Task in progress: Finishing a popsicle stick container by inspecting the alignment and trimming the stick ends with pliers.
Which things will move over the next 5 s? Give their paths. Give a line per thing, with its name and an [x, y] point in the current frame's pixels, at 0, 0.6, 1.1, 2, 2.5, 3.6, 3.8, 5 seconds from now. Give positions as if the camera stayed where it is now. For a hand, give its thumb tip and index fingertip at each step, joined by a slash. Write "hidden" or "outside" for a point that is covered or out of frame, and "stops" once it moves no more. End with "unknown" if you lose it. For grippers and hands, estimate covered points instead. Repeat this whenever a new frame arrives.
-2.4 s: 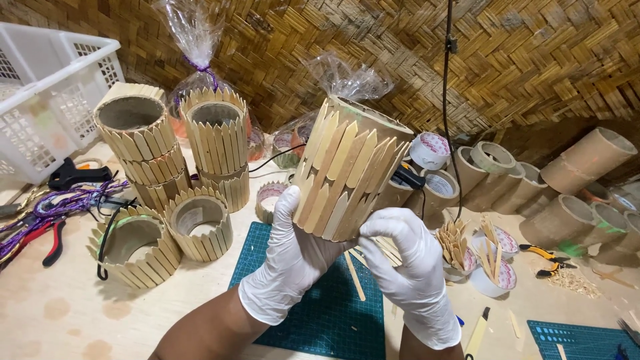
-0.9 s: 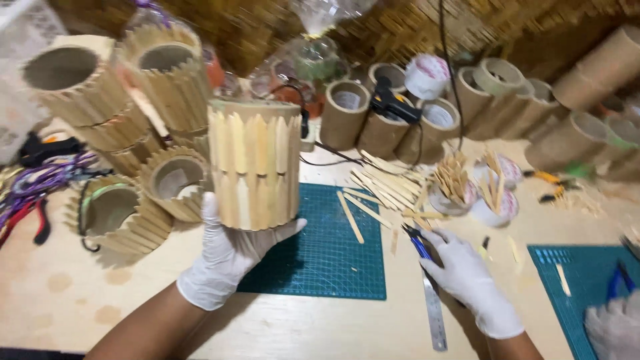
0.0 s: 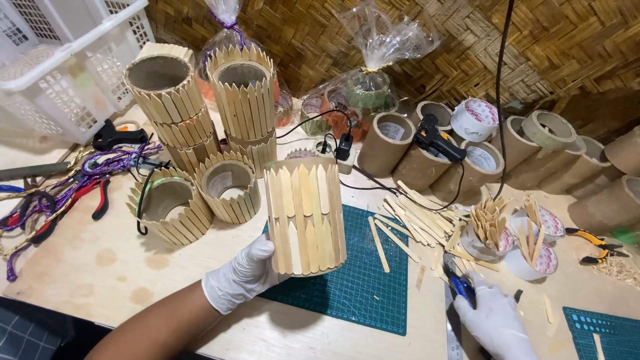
tall cardboard tube covered in popsicle sticks: [305, 216] [320, 144] [319, 143] [308, 142] [302, 139] [315, 142] stops
blue-handled cutting pliers: [460, 286] [447, 214] [403, 238] [398, 228] [396, 223] [405, 228] stops
left hand: [277, 242]/[321, 197] [298, 220]/[333, 153] [299, 212]/[327, 140] [308, 220]/[316, 143] [308, 223]/[308, 136] [309, 209]/[315, 140] [307, 209]/[314, 144] [306, 207]/[321, 136]
right hand: [459, 295]/[465, 271] [445, 247]/[432, 187] [396, 260]/[390, 193] [387, 256]/[399, 185] [379, 245]/[395, 181] [394, 238]/[387, 196] [399, 238]/[384, 196] [394, 239]/[383, 203]

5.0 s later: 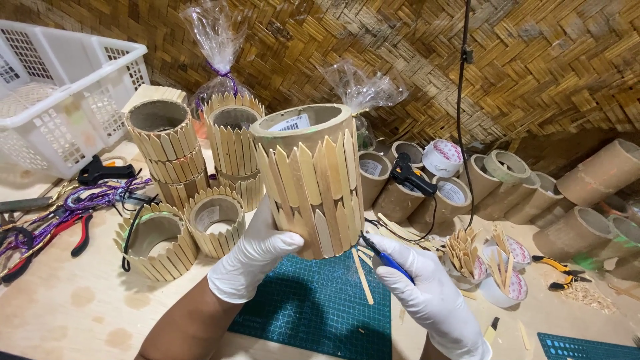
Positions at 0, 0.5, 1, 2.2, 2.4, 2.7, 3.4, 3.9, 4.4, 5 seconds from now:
tall cardboard tube covered in popsicle sticks: [309, 181] [304, 177] [303, 180] [308, 184] [310, 186] [317, 185] [325, 181] [318, 179] [319, 180] [322, 183]
left hand: [299, 240]/[311, 174] [296, 240]/[313, 175] [301, 247]/[316, 184] [304, 251]/[320, 174] [307, 253]/[321, 180] [308, 250]/[320, 171] [317, 235]/[311, 159] [317, 239]/[306, 160] stops
right hand: [379, 269]/[368, 235] [373, 263]/[378, 216] [372, 262]/[384, 216] [371, 264]/[384, 215] [371, 266]/[382, 216] [375, 261]/[385, 219] [369, 264]/[380, 216] [364, 262]/[381, 219] [367, 258]/[383, 217] [368, 266]/[388, 220]

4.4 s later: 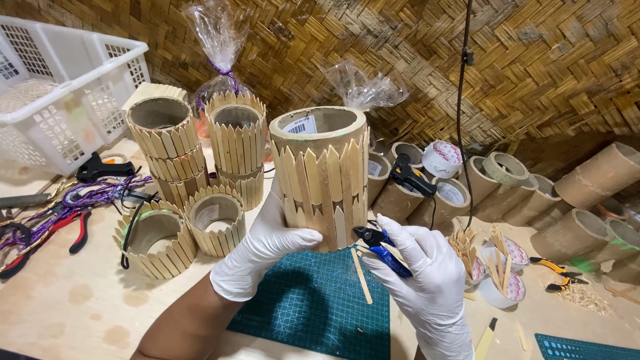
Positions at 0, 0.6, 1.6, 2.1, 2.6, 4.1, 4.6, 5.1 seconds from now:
tall cardboard tube covered in popsicle sticks: [320, 179] [323, 182] [324, 183] [324, 182] [327, 184] [331, 187] [337, 190] [337, 193]
blue-handled cutting pliers: [381, 248] [385, 253] [384, 252] [388, 253] [384, 251] [389, 252] [389, 254] [391, 257]
left hand: [318, 237]/[309, 159] [320, 241]/[311, 160] [319, 243]/[314, 164] [319, 242]/[313, 164] [322, 244]/[315, 164] [325, 245]/[321, 166] [325, 248]/[322, 173] [324, 250]/[327, 183]
right hand: [367, 257]/[383, 217] [368, 265]/[388, 220] [369, 263]/[385, 220] [374, 265]/[394, 223] [366, 263]/[390, 219] [372, 263]/[396, 219] [374, 263]/[392, 220] [376, 268]/[391, 227]

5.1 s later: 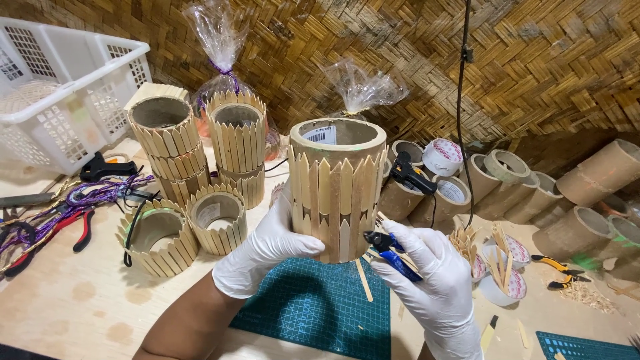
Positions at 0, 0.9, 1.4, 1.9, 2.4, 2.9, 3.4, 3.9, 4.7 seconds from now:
tall cardboard tube covered in popsicle sticks: [337, 190] [339, 191] [346, 196] [335, 184] [373, 161] [392, 168] [384, 194] [403, 198] [388, 164]
blue-handled cutting pliers: [390, 253] [403, 248] [410, 243] [379, 271] [409, 214] [412, 242] hidden hidden [413, 221]
left hand: [323, 246]/[327, 181] [325, 246]/[324, 173] [329, 248]/[326, 175] [327, 236]/[321, 166] [341, 253]/[317, 168] [365, 292]/[363, 224] [374, 331]/[395, 280] [379, 317]/[407, 299] [346, 262]/[329, 178]
right hand: [376, 264]/[390, 223] [384, 260]/[408, 214] [392, 253]/[412, 209] [364, 286]/[376, 228] [404, 215]/[400, 184] [423, 210]/[379, 192] [412, 204]/[377, 183] [398, 196]/[374, 172] [414, 220]/[411, 194]

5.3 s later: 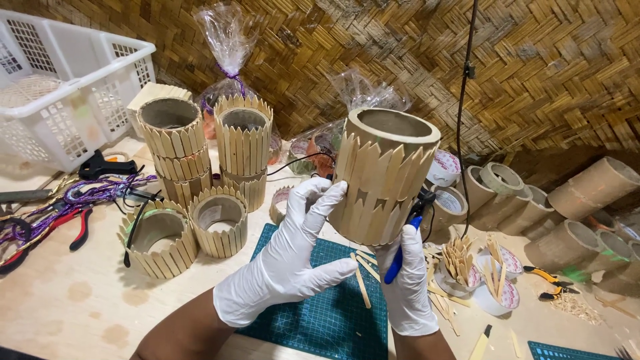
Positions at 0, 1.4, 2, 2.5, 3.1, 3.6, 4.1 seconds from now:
tall cardboard tube covered in popsicle sticks: [381, 177] [340, 198] [357, 200] [356, 200] [369, 189] [350, 189] [336, 244]
blue-handled cutting pliers: [411, 227] [409, 269] [392, 246] [410, 245] [431, 219] [403, 213] [385, 269]
left hand: [352, 263]/[343, 185] [317, 245]/[328, 169] [351, 251]/[320, 157] [355, 251]/[321, 155] [339, 222]/[316, 159] [343, 224]/[341, 186] [331, 266]/[324, 223]
right hand: [410, 226]/[403, 198] [396, 274]/[405, 228] [379, 260]/[406, 212] [387, 262]/[408, 214] [427, 239]/[409, 191] [392, 228]/[393, 183] [383, 285]/[379, 242]

